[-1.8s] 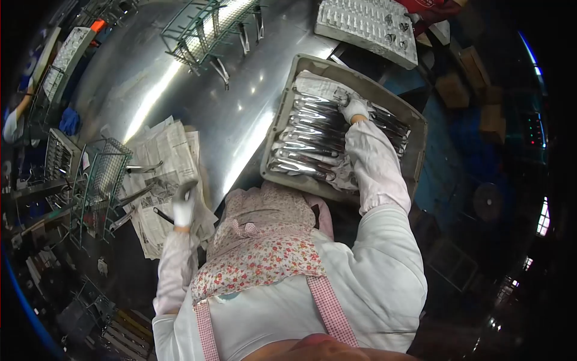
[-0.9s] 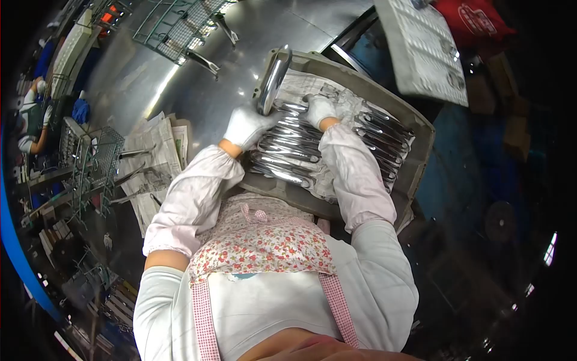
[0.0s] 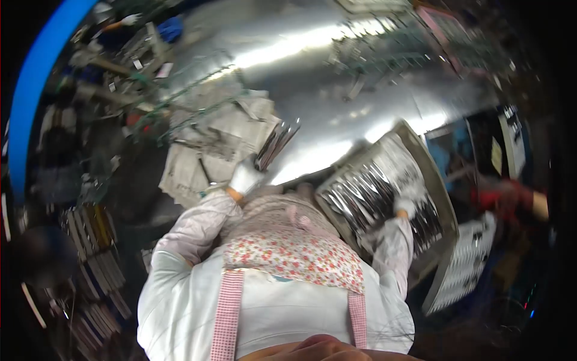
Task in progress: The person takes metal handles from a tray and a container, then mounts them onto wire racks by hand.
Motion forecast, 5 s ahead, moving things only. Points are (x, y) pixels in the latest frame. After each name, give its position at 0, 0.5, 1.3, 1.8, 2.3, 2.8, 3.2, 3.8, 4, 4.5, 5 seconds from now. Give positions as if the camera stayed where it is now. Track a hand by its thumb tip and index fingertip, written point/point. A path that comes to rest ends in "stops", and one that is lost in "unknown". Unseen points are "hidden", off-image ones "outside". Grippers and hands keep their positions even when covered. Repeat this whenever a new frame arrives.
shiny metal handle: (270, 144) (132, 159) hidden hidden hidden hidden hidden hidden hidden hidden hidden
shiny metal handle: (283, 143) (145, 155) hidden hidden hidden hidden hidden hidden hidden hidden hidden
shiny metal handle: hidden (398, 169) (417, 262) (394, 249) (373, 224) (330, 190) (365, 166) (388, 177) (376, 167) (381, 166) (368, 187)
shiny metal handle: hidden hidden hidden hidden hidden (380, 188) (380, 180) (404, 178) (388, 172) (405, 176) (385, 200)
shiny metal handle: hidden hidden hidden hidden hidden hidden hidden hidden (390, 197) (419, 193) (405, 206)
left hand: (269, 169)/(259, 163) (146, 174)/(144, 176) (192, 97)/(194, 93) (206, 91)/(208, 88) (194, 97)/(193, 95) (234, 176)/(236, 173) (351, 195)/(346, 188) (381, 206)/(380, 196) (374, 200)/(372, 191) (380, 193)/(371, 186) (363, 208)/(356, 194)
right hand: (395, 192)/(403, 201) (415, 168)/(413, 169) (414, 247)/(424, 245) (397, 238)/(402, 235) (384, 215)/(383, 214) (339, 182)/(337, 184) (384, 183)/(391, 180) (389, 191)/(389, 189) (395, 197)/(401, 201) (425, 193)/(425, 194) (419, 198)/(416, 195)

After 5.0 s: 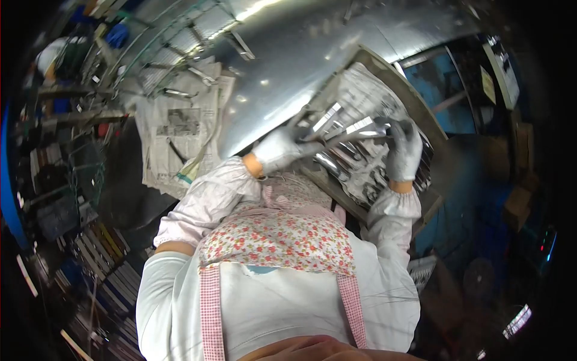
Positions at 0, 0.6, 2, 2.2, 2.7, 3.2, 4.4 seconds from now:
shiny metal handle: (323, 122) (134, 179) (118, 195) (119, 200) (125, 211) (111, 209) hidden
shiny metal handle: (347, 133) (134, 166) (113, 187) (119, 187) (113, 180) (113, 180) hidden
shiny metal handle: (370, 134) (127, 161) (106, 179) (106, 179) hidden hidden hidden
left hand: (320, 147)/(314, 134) (150, 187)/(151, 184) (124, 192)/(128, 191) (125, 192)/(127, 193) (131, 206)/(132, 204) (120, 202)/(120, 202) (100, 144)/(100, 139)
right hand: (392, 123)/(389, 121) (353, 137)/(364, 129) (123, 156)/(134, 147) (132, 152)/(137, 142) (102, 151)/(101, 151) (105, 147)/(104, 144) (126, 120)/(129, 117)

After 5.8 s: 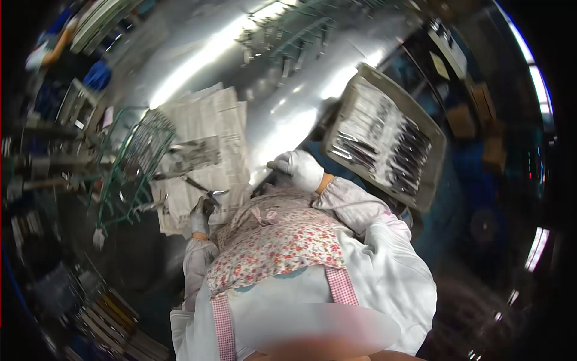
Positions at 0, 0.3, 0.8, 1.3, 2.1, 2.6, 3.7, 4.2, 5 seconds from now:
shiny metal handle: (356, 142) (356, 142) (370, 146) (379, 124) (383, 144) (388, 143) (149, 253) (113, 122) hidden
shiny metal handle: hidden (339, 154) (339, 154) (337, 160) (363, 147) (369, 142) (162, 236) (140, 121) hidden
shiny metal handle: hidden (339, 164) (339, 164) (339, 164) (375, 135) (407, 107) hidden (211, 69) hidden
left hand: (202, 200)/(207, 199) (294, 147)/(292, 147) (358, 134)/(357, 134) (371, 132)/(367, 125) (364, 151)/(366, 145) (362, 151)/(366, 137) (170, 257)/(164, 256) (120, 144)/(115, 138) (146, 142)/(143, 142)
right hand: (280, 175)/(272, 166) (374, 147)/(376, 141) (393, 168)/(391, 164) (376, 155)/(374, 153) (376, 171)/(380, 171) (415, 140)/(404, 124) (207, 54)/(207, 55) (219, 65)/(219, 63) (238, 90)/(241, 83)

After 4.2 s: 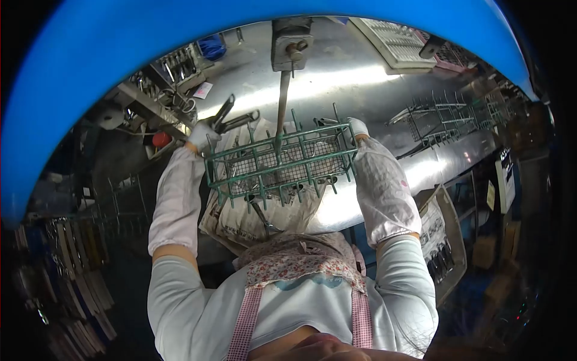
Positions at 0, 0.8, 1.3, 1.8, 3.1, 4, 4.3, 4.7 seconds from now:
shiny metal handle: hidden hidden (251, 233) (435, 254) (442, 247) (387, 243) (305, 254) (200, 277)
shiny metal handle: hidden hidden hidden (418, 289) (445, 253) (398, 246) (313, 249) (206, 272)
shiny metal handle: hidden hidden hidden hidden (425, 277) (414, 252) (321, 241) (213, 265)
shiny metal handle: hidden hidden hidden hidden hidden (461, 218) (350, 208) (241, 230)
left hand: (220, 136)/(217, 126) (237, 146)/(234, 144) (244, 244)/(238, 240) (422, 272)/(419, 263) (435, 268)/(434, 262) (387, 270)/(382, 250) (311, 276)/(300, 261) (218, 284)/(221, 279)
right hand: (343, 127)/(342, 125) (346, 159)/(351, 153) (423, 256)/(428, 252) (429, 297)/(429, 297) (426, 289)/(427, 285) (438, 248)/(445, 246) (343, 234)/(349, 229) (257, 242)/(263, 233)

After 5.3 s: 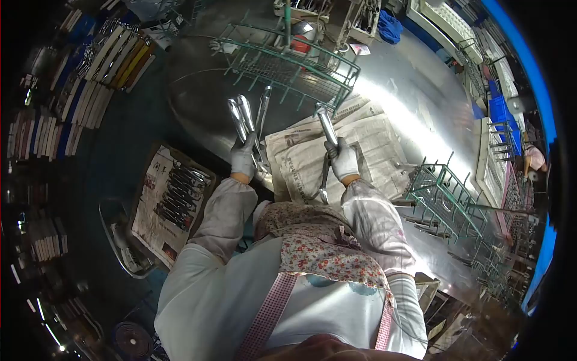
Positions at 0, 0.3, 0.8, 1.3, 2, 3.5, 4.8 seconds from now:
shiny metal handle: (236, 120) (231, 101) hidden hidden hidden hidden hidden
shiny metal handle: (246, 116) (241, 97) hidden hidden hidden hidden hidden
shiny metal handle: (327, 126) (330, 129) (347, 145) (353, 151) hidden hidden hidden
small curved metal piece: hidden hidden hidden hidden hidden (435, 252) (397, 191)
left hand: (252, 132)/(254, 135) (246, 115)/(247, 125) (231, 65)/(226, 53) (266, 69)/(269, 72) (418, 236)/(420, 226) (442, 205)/(440, 202) (383, 180)/(383, 183)
right hand: (327, 144)/(334, 146) (328, 145)/(334, 149) (346, 157)/(349, 161) (354, 166)/(359, 165) (454, 208)/(454, 207) (429, 262)/(429, 261) (399, 191)/(397, 188)

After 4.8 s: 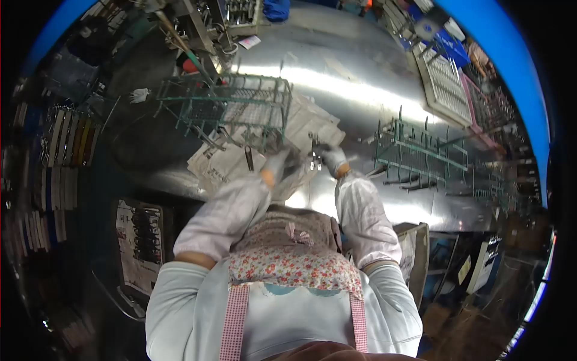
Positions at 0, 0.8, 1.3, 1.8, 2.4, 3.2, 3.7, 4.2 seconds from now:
small curved metal piece: (315, 152) (287, 84) (275, 58) (275, 58) hidden hidden hidden hidden
shiny metal handle: hidden hidden hidden hidden hidden (365, 322) (364, 321) (394, 324)
left hand: (287, 147)/(293, 151) (211, 234)/(212, 229) (210, 214)/(220, 213) (213, 216)/(222, 214) (263, 178)/(268, 180) (378, 308)/(383, 306) (369, 309)/(370, 305) (378, 316)/(378, 307)
right hand: (313, 150)/(313, 148) (295, 95)/(299, 98) (304, 86)/(307, 89) (327, 47)/(324, 45) (374, 224)/(371, 222) (377, 326)/(379, 324) (359, 328)/(361, 327) (388, 324)/(395, 319)

